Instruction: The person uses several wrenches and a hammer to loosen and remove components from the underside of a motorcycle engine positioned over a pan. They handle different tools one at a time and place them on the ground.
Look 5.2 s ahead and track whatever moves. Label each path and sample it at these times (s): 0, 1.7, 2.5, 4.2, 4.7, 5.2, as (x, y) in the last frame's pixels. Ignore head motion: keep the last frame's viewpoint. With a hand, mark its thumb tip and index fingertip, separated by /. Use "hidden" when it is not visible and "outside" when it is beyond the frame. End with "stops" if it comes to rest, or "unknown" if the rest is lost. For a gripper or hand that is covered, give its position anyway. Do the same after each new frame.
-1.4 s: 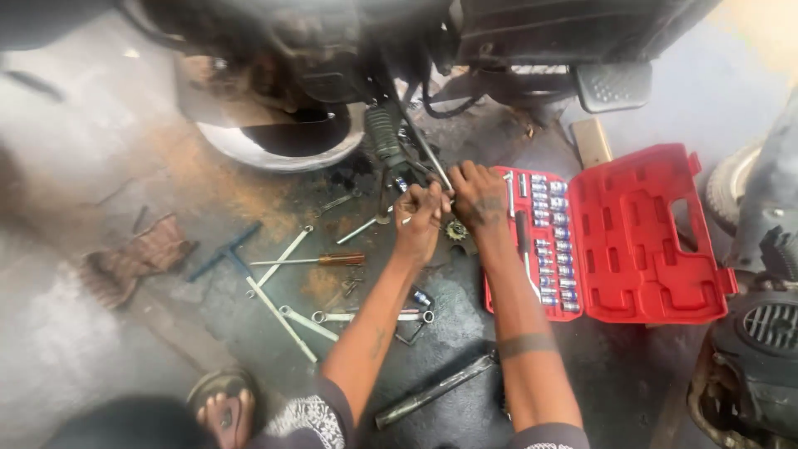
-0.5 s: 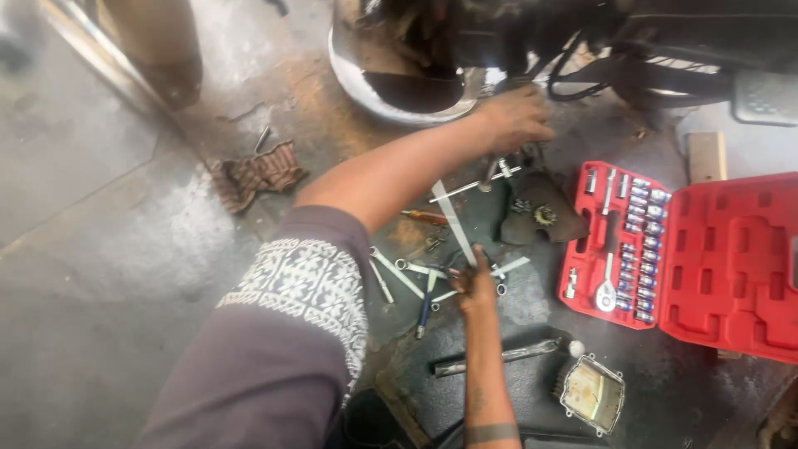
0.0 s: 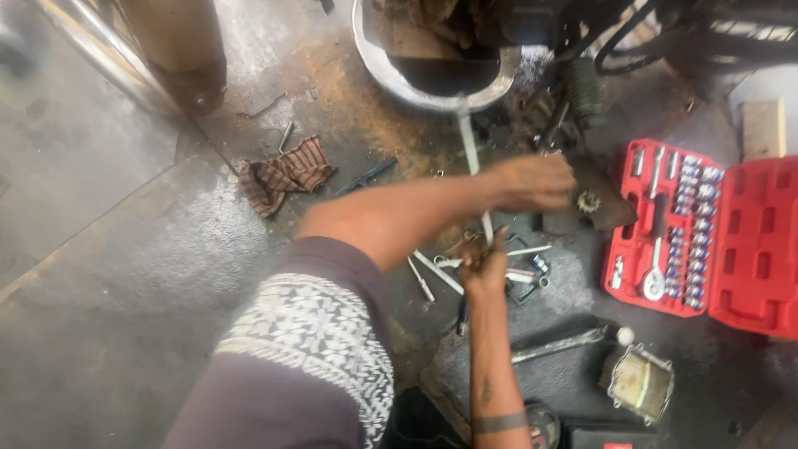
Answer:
long silver T-handle socket wrench: (474, 168) (481, 174) (509, 165) (499, 185) (515, 159) (511, 158)
left hand: (552, 189)/(556, 189) (488, 155)/(488, 156) (507, 148)/(507, 126) (510, 140)/(508, 139) (517, 215)/(483, 225) (501, 233)/(492, 216)
right hand: (506, 229)/(484, 232) (513, 166)/(503, 179) (517, 195)/(506, 181) (514, 180)/(502, 182) (528, 189)/(519, 184) (559, 188)/(553, 186)

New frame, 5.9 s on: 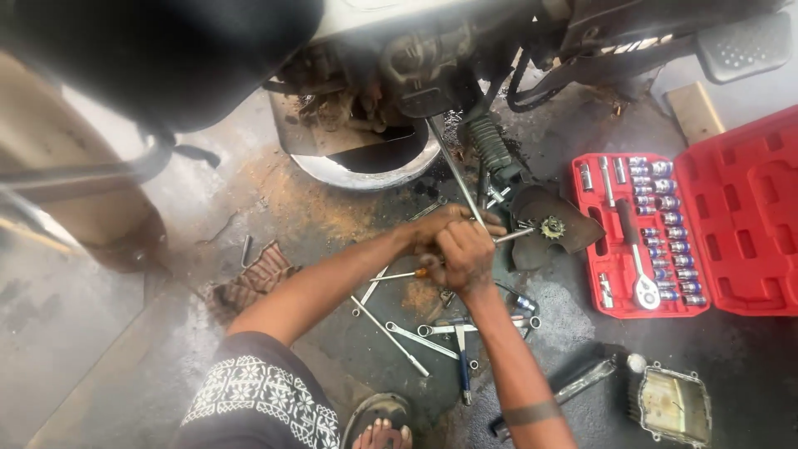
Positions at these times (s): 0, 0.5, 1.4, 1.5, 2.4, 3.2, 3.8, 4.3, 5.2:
long silver T-handle socket wrench: (461, 186) (454, 185) (474, 182) (474, 209) (464, 214) (450, 216) (443, 200) (437, 204) (456, 193)
left hand: (476, 223)/(495, 224) (473, 204)/(474, 208) (472, 195)/(472, 187) (467, 192)/(466, 181) (457, 198)/(450, 173) (463, 283)/(450, 262) (464, 271)/(449, 274) (472, 261)/(476, 265) (475, 212)/(473, 223)
right hand: (425, 247)/(443, 242) (467, 249)/(477, 243) (486, 225)/(484, 219) (483, 239)/(483, 254) (473, 228)/(460, 225) (512, 216)/(508, 239) (484, 230)/(496, 237) (429, 252)/(437, 259) (468, 249)/(482, 239)

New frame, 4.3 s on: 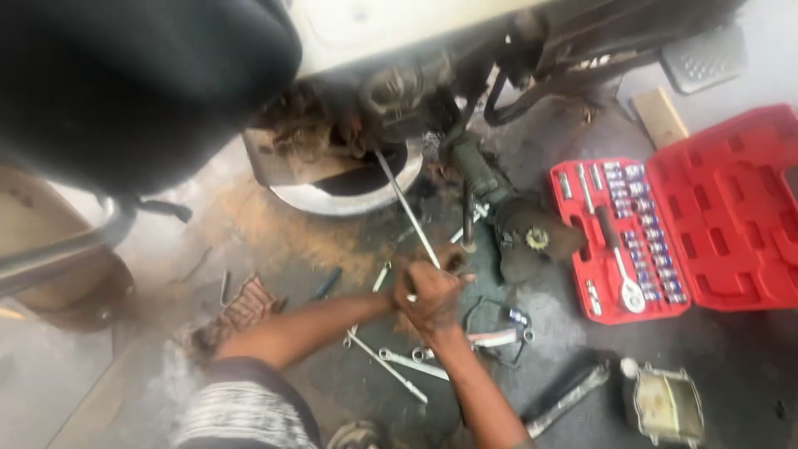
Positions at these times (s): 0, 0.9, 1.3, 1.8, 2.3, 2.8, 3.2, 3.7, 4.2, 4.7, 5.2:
long silver T-handle socket wrench: (413, 218) (435, 207) (439, 209) (429, 201) (431, 212) (423, 217) (415, 219) (419, 213) (402, 205) (405, 216) (416, 223)
left hand: (448, 277)/(453, 282) (455, 226)/(454, 237) (453, 223)/(450, 233) (448, 220)/(450, 229) (442, 216)/(440, 221) (431, 202)/(422, 199) (436, 226)/(417, 206) (505, 296)/(484, 285) (399, 252)/(411, 236) (406, 197)/(403, 192) (411, 175)/(410, 170)
right hand: (400, 269)/(408, 277) (444, 266)/(458, 255) (475, 262)/(453, 265) (433, 270)/(453, 249) (432, 253)/(436, 246) (439, 244)/(420, 241) (430, 251)/(428, 255) (421, 249)/(414, 242) (414, 254)/(409, 226) (408, 257)/(412, 245) (431, 249)/(418, 251)

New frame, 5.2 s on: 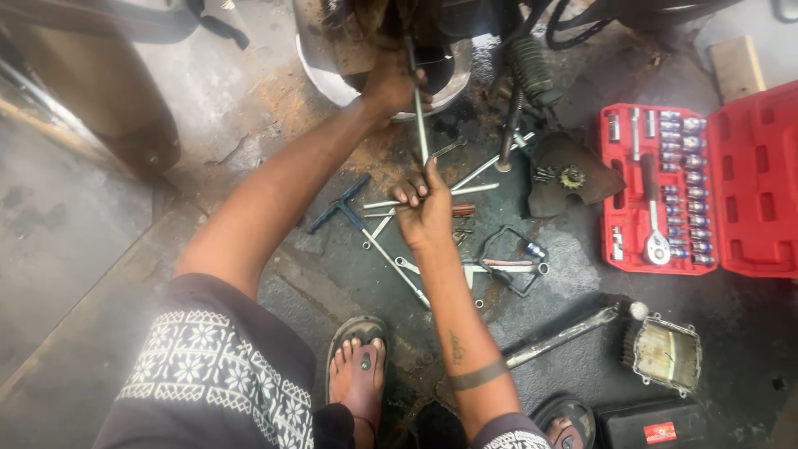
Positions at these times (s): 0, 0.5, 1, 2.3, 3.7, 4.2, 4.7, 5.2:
long silver T-handle socket wrench: (421, 131) (410, 123) (409, 132) (418, 117) (410, 110) (413, 93) (438, 80) (448, 65)
left hand: (420, 76)/(420, 70) (405, 79)/(405, 70) (407, 83)/(405, 72) (397, 56)/(403, 80) unknown
right hand: (435, 158)/(420, 160) (434, 160)/(442, 162) (418, 209)/(415, 199) (421, 135)/(426, 122) (413, 119)/(404, 111) (412, 121)/(409, 127) (446, 123)/(441, 128) (473, 130)/(470, 90)

